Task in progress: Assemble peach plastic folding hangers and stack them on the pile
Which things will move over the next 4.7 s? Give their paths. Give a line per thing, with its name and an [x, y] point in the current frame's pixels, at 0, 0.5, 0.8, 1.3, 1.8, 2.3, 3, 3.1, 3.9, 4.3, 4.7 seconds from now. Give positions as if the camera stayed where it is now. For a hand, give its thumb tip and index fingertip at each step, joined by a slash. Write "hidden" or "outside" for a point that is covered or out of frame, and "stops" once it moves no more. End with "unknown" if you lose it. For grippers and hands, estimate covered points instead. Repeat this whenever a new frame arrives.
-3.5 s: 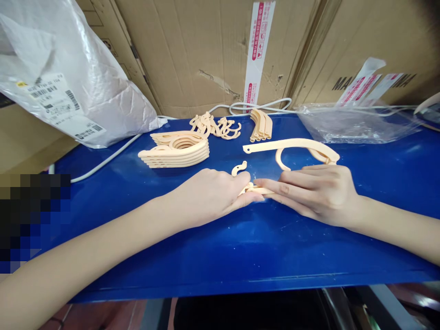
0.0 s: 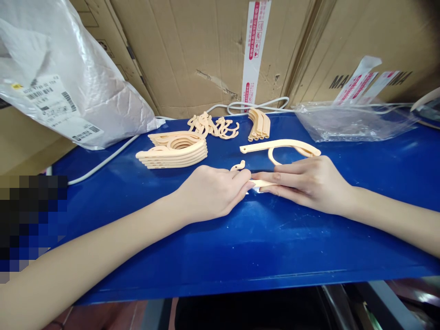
peach plastic folding hanger body: [291, 159] [291, 154] [283, 163] [279, 166] [279, 176] [278, 178] [275, 179] [275, 179] [278, 187] [278, 185] [278, 183]
small peach hooked hanger extension: hidden hidden hidden hidden [213, 181] [240, 197] [240, 194] [241, 194] [264, 221] [263, 219] [271, 196]
left hand: [253, 184]/[239, 186] [250, 181]/[243, 183] [250, 182]/[242, 183] [248, 180]/[240, 183] [252, 196]/[246, 201] [264, 198]/[251, 182] [270, 206]/[247, 163] [266, 200]/[249, 166] [259, 202]/[265, 194] [283, 263]/[277, 216] [261, 236]/[277, 215]
right hand: [269, 189]/[253, 178] [272, 176]/[264, 171] [282, 157]/[278, 158] [275, 156]/[269, 167] [267, 165]/[259, 165] [267, 167]/[257, 166] [267, 170]/[257, 163] [267, 170]/[256, 163] [266, 170]/[257, 163] [268, 168]/[260, 163] [268, 171]/[257, 166]

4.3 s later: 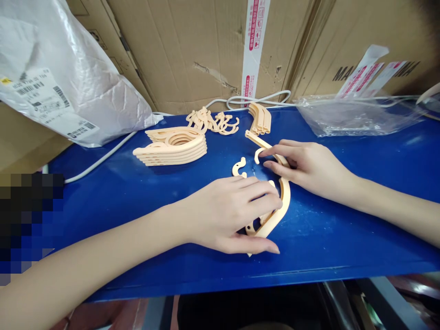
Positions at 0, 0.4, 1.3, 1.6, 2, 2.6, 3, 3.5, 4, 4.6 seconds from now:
peach plastic folding hanger body: [279, 182] [279, 179] [267, 167] [267, 175] [257, 176] [250, 175] [251, 173] [244, 176] [239, 180] [235, 179]
small peach hooked hanger extension: [264, 216] [272, 193] hidden hidden hidden [247, 155] [250, 152] [248, 158] [246, 163] [243, 162]
small peach hooked hanger extension: [236, 168] [236, 168] hidden hidden hidden hidden hidden [287, 178] [310, 188] [320, 204]
left hand: [285, 260]/[278, 213] [262, 233]/[278, 212] [254, 182]/[244, 187] [247, 176]/[239, 182] [244, 179]/[232, 176] [237, 172]/[234, 175] [235, 170]/[238, 170] [233, 169]/[240, 155] [235, 172]/[240, 168] [228, 170]/[224, 176]
right hand: [268, 164]/[260, 159] [269, 167]/[257, 162] [270, 177]/[255, 172] [269, 188]/[256, 177] [275, 182]/[249, 145] [259, 189]/[246, 138] [266, 168]/[252, 132] [283, 159]/[261, 137] [282, 165]/[267, 171] [269, 179]/[253, 174]

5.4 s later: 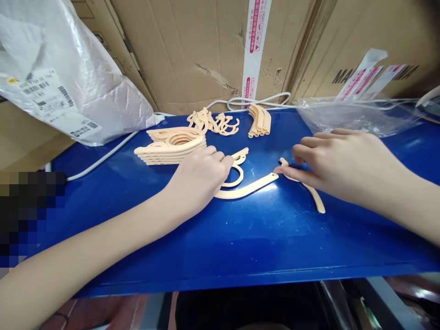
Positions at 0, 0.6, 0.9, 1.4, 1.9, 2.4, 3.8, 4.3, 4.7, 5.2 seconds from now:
peach plastic folding hanger body: [232, 178] [237, 181] [240, 181] [243, 176] [242, 175] [246, 171] [251, 175] [250, 172] [250, 173] [251, 175]
small peach hooked hanger extension: [307, 186] [288, 167] [286, 162] [277, 156] [281, 166] hidden [267, 184] hidden hidden hidden
left hand: [222, 167]/[224, 169] [239, 169]/[233, 166] [262, 201]/[263, 177] [253, 187]/[247, 187] [251, 183]/[244, 189] [252, 181]/[246, 188] [255, 187]/[255, 188] [254, 183]/[258, 181] [255, 185]/[261, 179] [258, 188]/[259, 185]
right hand: [280, 170]/[306, 172] [274, 168]/[280, 168] [280, 166]/[278, 166] [278, 159]/[276, 161] [266, 173]/[274, 178] [273, 162]/[282, 173] [265, 175]/[274, 188] [268, 171]/[280, 183] [268, 173]/[281, 182] [268, 178]/[282, 185]

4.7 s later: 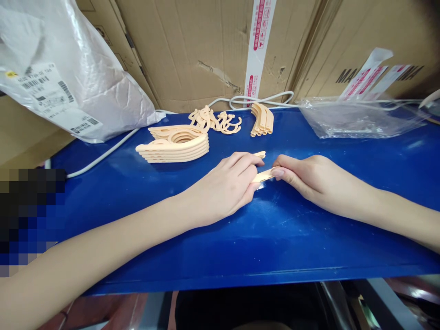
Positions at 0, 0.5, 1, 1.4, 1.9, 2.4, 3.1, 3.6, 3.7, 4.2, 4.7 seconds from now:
small peach hooked hanger extension: hidden hidden [280, 167] [288, 161] [281, 164] hidden hidden hidden hidden hidden hidden
left hand: [259, 185]/[263, 178] [261, 188]/[261, 184] [261, 186]/[262, 180] [256, 178]/[263, 168] [257, 181]/[261, 173] [258, 183]/[263, 173] [257, 182]/[262, 175] [257, 182]/[263, 175] [257, 181]/[261, 173] [256, 181]/[260, 175] [256, 184]/[259, 177]
right hand: [272, 172]/[284, 182] [271, 177]/[285, 185] [278, 175]/[278, 180] [282, 169]/[286, 178] [279, 174]/[286, 183] [278, 176]/[289, 186] [278, 176]/[288, 181] [276, 175]/[284, 178] [276, 175]/[283, 178] [274, 173]/[287, 181] [276, 176]/[289, 180]

